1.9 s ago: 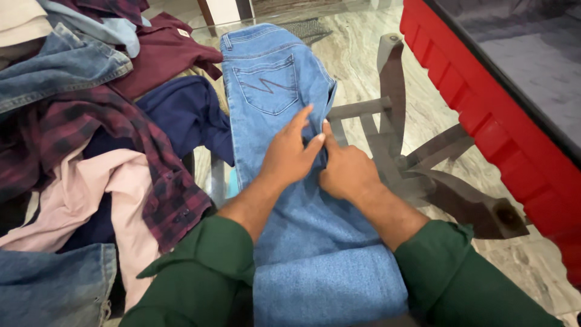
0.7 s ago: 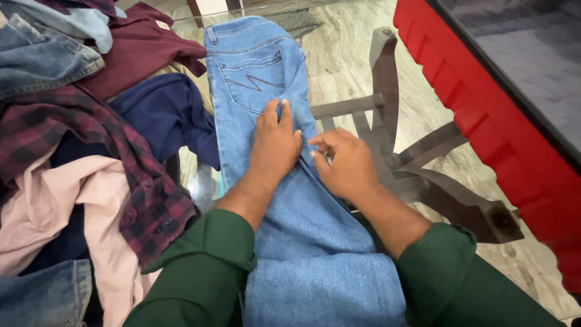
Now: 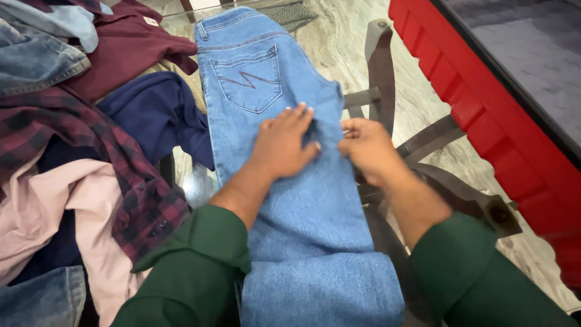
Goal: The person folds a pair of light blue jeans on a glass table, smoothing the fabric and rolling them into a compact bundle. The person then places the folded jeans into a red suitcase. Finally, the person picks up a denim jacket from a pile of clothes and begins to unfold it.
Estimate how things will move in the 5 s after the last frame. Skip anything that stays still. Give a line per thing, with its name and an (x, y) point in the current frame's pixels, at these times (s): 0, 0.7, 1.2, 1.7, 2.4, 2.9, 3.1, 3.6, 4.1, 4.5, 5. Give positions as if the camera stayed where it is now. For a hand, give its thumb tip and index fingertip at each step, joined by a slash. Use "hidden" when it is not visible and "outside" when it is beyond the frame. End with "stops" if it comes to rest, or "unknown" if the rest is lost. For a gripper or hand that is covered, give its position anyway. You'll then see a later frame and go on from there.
light blue jeans: (295, 182) (293, 172) (300, 158) (300, 151) (299, 158) (297, 160) (294, 163) (284, 168) (278, 164) (276, 168) (271, 172)
left hand: (315, 138)/(302, 96) (322, 141)/(331, 103) (321, 112)/(319, 90) (324, 109)/(323, 80) (316, 115)/(317, 96) (323, 106)/(325, 85) (311, 109)/(305, 86) (305, 155)/(319, 132) (303, 189)/(320, 163) (301, 202)/(319, 175) (302, 219)/(320, 190)
right hand: (335, 145)/(332, 127) (333, 127)/(344, 85) (325, 125)/(330, 101) (322, 133)/(326, 104) (319, 141)/(326, 90) (317, 145)/(323, 126) (316, 152)/(318, 127) (319, 171)/(316, 154) (330, 187)/(332, 174) (329, 199)/(333, 188) (367, 231)/(338, 212)

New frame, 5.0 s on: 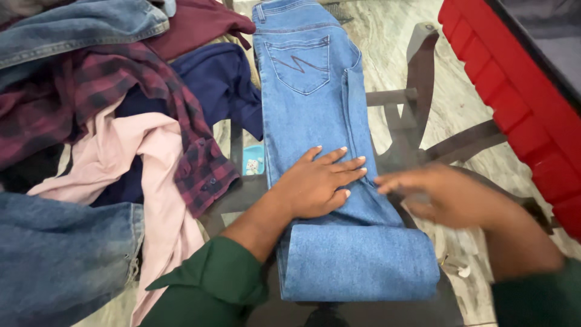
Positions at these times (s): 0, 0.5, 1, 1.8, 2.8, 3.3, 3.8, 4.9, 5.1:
light blue jeans: (318, 150) (320, 151) (315, 142) (324, 133) (319, 128) (321, 130) (321, 132) (322, 123) (323, 116)
left hand: (343, 196)/(363, 172) (343, 198)/(361, 172) (342, 202)/(359, 172) (313, 173)/(322, 156) (298, 184)/(305, 169) (294, 181)/(303, 177) (296, 206)/(307, 180) (281, 239)/(312, 173) (284, 207)/(302, 157)
right hand: (405, 213)/(379, 192) (399, 311)/(378, 260) (398, 242)/(368, 220) (371, 186)/(355, 180) (369, 170)/(361, 142) (362, 168)/(365, 161) (366, 168)/(367, 146) (394, 197)/(370, 167) (395, 184)/(377, 153)

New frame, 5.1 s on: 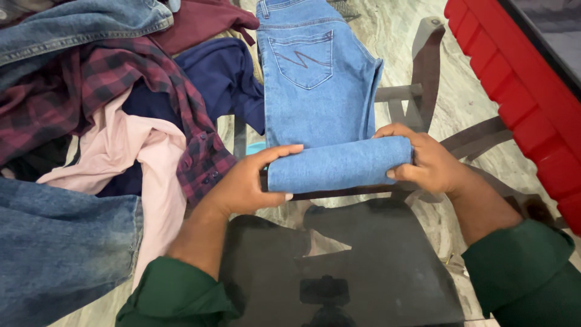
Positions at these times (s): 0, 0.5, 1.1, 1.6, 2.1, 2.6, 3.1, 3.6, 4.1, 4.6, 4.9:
light blue jeans: (322, 109) (331, 117) (328, 117) (329, 110) (329, 114) (325, 115) (321, 112) (324, 109) (335, 117) (347, 143) (346, 141)
left hand: (284, 198)/(302, 149) (300, 188)/(310, 155) (288, 157)/(284, 140) (293, 215)/(299, 142) (303, 200)/(302, 146) (300, 177)/(295, 152) (283, 150)/(259, 109) (292, 191)/(289, 126) (297, 188)/(292, 140) (300, 172)/(296, 136) (295, 159)/(277, 120)
right hand: (395, 177)/(376, 146) (398, 149)/(385, 153) (379, 141)/(376, 133) (387, 201)/(376, 136) (396, 166)/(391, 135) (392, 131)/(390, 117) (385, 121)/(386, 103) (372, 178)/(371, 112) (391, 173)/(386, 130) (401, 148)/(384, 141) (405, 132)/(396, 119)

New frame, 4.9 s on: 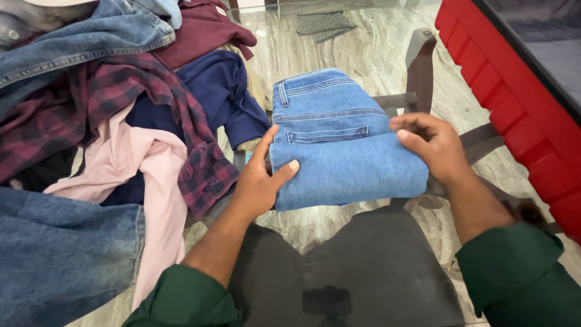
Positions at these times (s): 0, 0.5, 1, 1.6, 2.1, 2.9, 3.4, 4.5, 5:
light blue jeans: (343, 147) (341, 143) (344, 166) (350, 184) (348, 191) (353, 197) (353, 188) (343, 155) (336, 139)
left hand: (294, 165)/(277, 127) (298, 211)/(292, 138) (293, 216)/(292, 175) (292, 203)/(297, 186) (289, 211)/(267, 130) (289, 215)/(303, 175) (291, 192)/(291, 158) (271, 154)/(265, 160) (288, 167)/(275, 167)
right hand: (400, 138)/(392, 126) (397, 148)/(382, 138) (397, 158)/(379, 158) (389, 145)/(392, 148) (382, 164)/(368, 165) (380, 162)/(379, 148) (386, 139)/(402, 115) (439, 109)/(396, 146) (387, 141)/(356, 131)

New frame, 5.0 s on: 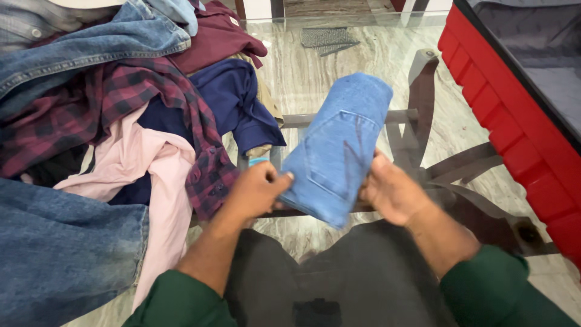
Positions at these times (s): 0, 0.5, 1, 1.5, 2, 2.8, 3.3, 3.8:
light blue jeans: (338, 150) (352, 159) (330, 190) (289, 152) (318, 158) (430, 63) outside outside
left hand: (291, 176)/(277, 176) (316, 190)/(313, 172) (292, 168)/(310, 161) (253, 150)/(270, 139) (247, 155)/(230, 148) (350, 90)/(347, 81) (565, 120)/(467, 56) outside
right hand: (388, 153)/(357, 143) (364, 174)/(349, 156) (342, 202)/(328, 167) (391, 160)/(327, 156) (356, 172)/(357, 149) (507, 60)/(502, 33) outside outside

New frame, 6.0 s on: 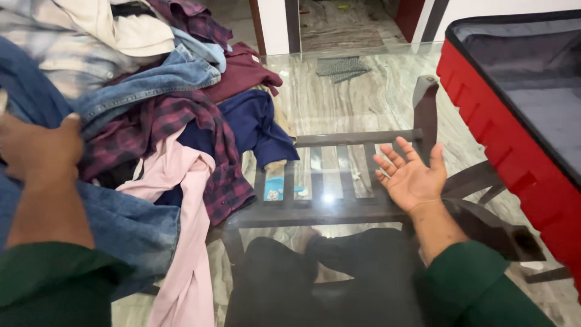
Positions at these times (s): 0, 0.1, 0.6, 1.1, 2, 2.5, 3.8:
blue denim jacket: hidden (59, 131) (97, 120) (98, 120) (89, 172) (78, 191) (323, 175)
maroon and black plaid shirt: (168, 118) (168, 118) (168, 118) (168, 118) (208, 144) (189, 132) (189, 132)
right hand: (439, 143)/(393, 139) (434, 145)/(390, 142) (355, 189)/(350, 172) (348, 192)/(344, 175) (318, 195)/(320, 177) (327, 180)/(328, 172) (404, 148)/(414, 144)

